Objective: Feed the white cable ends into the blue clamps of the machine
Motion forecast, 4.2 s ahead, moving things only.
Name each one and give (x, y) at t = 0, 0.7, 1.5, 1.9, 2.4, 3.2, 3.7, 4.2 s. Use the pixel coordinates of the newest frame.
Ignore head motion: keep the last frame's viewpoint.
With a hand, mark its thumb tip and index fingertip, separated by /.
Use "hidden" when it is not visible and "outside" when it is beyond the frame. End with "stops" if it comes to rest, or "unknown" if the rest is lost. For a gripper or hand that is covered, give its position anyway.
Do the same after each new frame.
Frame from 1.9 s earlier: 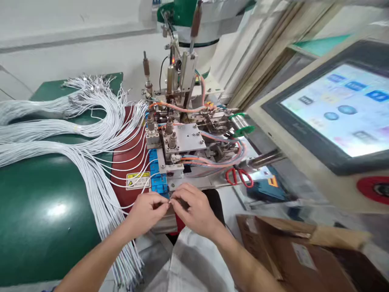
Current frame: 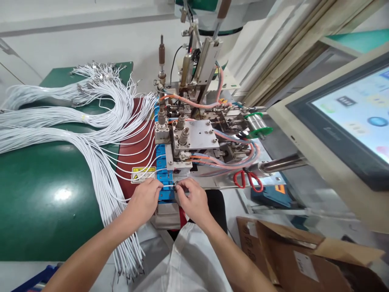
white cable: (167, 186) (167, 186) (166, 186) (168, 185) (149, 178) stops
white cable: hidden hidden hidden hidden hidden (176, 204) (139, 196) (136, 195)
left hand: (159, 187)/(163, 189) (155, 189)/(163, 190) (160, 193)/(168, 186) (158, 194)/(166, 185) (136, 232)/(135, 237) (160, 204)/(174, 200) (176, 198)/(183, 184) (175, 194)/(178, 198)
right hand: (180, 186)/(178, 191) (177, 180)/(178, 191) (178, 181)/(181, 192) (179, 179)/(183, 191) (197, 183)/(193, 194) (199, 196)/(188, 194) (191, 194)/(187, 194) (186, 192)/(182, 196)

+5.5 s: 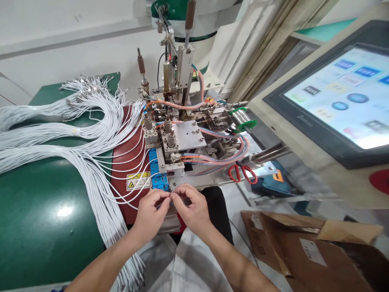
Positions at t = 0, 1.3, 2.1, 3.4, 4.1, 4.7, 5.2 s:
white cable: (131, 205) (128, 206) (128, 206) (161, 190) (161, 191) (145, 185) (145, 185)
left hand: (168, 197)/(172, 199) (165, 196)/(169, 200) (164, 193)/(167, 188) (155, 192)/(160, 193) (153, 194)/(160, 195) (152, 207)/(158, 201) unknown
right hand: (175, 193)/(174, 199) (170, 193)/(170, 197) (174, 194)/(172, 198) (174, 189)/(173, 193) (171, 183)/(173, 191) (184, 178)/(183, 187) (188, 185)/(186, 196)

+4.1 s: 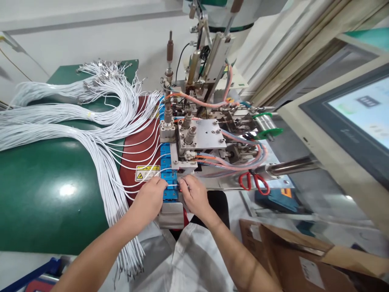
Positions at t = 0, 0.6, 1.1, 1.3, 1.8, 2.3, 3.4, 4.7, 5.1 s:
white cable: (171, 186) (156, 177) stops
white cable: hidden hidden hidden (182, 219) (185, 199) (143, 203) stops
left hand: (161, 187)/(167, 189) (160, 200)/(165, 195) unknown
right hand: (181, 179)/(181, 188) (196, 177)/(192, 185) (200, 184)/(196, 195) (202, 190)/(192, 198) (190, 198)/(187, 197) (190, 191)/(187, 198) (186, 192)/(183, 197) (182, 192)/(179, 195) (184, 192)/(181, 194)

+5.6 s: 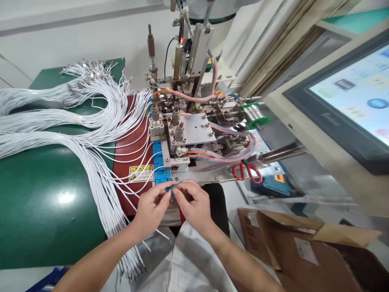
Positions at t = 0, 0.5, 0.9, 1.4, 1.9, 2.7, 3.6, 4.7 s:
white cable: (132, 204) (166, 186) (163, 185) (162, 185) (148, 179) stops
left hand: (170, 193)/(171, 184) (158, 189)/(166, 187) (156, 184)/(162, 186) (156, 185)/(162, 186) (155, 196)/(161, 190) (175, 196)/(179, 186) (171, 193)/(174, 195) (170, 198)/(175, 204)
right hand: (176, 189)/(175, 192) (178, 183)/(176, 187) (177, 183)/(176, 186) (176, 177)/(176, 187) (188, 173)/(185, 181) (186, 187)/(183, 191) (180, 189)/(177, 193) (179, 193)/(177, 198)

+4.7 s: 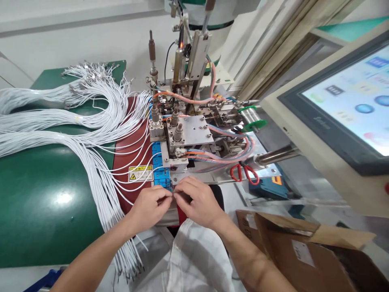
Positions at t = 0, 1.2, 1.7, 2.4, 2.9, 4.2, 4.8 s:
white cable: (128, 201) (165, 186) (163, 183) (164, 184) (147, 179) stops
white cable: hidden hidden hidden hidden (125, 218) (134, 201) (134, 201)
left hand: (169, 197)/(173, 204) (161, 189)/(165, 186) (156, 184)/(161, 186) (155, 187)/(160, 187) (153, 241)/(151, 247) (173, 197)/(180, 181) (174, 193)/(177, 192)
right hand: (178, 193)/(175, 197) (177, 183)/(176, 188) (176, 183)/(175, 187) (174, 177)/(176, 188) (194, 174)/(188, 185) (182, 190)/(178, 192) (184, 190)/(180, 192)

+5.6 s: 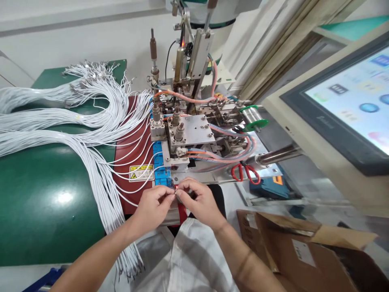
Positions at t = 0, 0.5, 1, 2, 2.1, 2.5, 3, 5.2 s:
white cable: (132, 203) (132, 202) (126, 206) (132, 203) (131, 203) (130, 207) (130, 205) (147, 179)
left hand: (171, 195)/(176, 198) (170, 190)/(172, 194) (170, 197)/(173, 205) (171, 191)/(172, 192) (170, 191)/(172, 192) (169, 192)/(173, 195) (170, 190)/(173, 192) (158, 239)/(155, 251)
right hand: (179, 190)/(178, 195) (176, 187)/(174, 190) (178, 193)/(176, 197) (177, 188)/(175, 192) (178, 188)/(176, 192) (182, 185)/(178, 183) (177, 187)/(176, 192) (193, 178)/(189, 191)

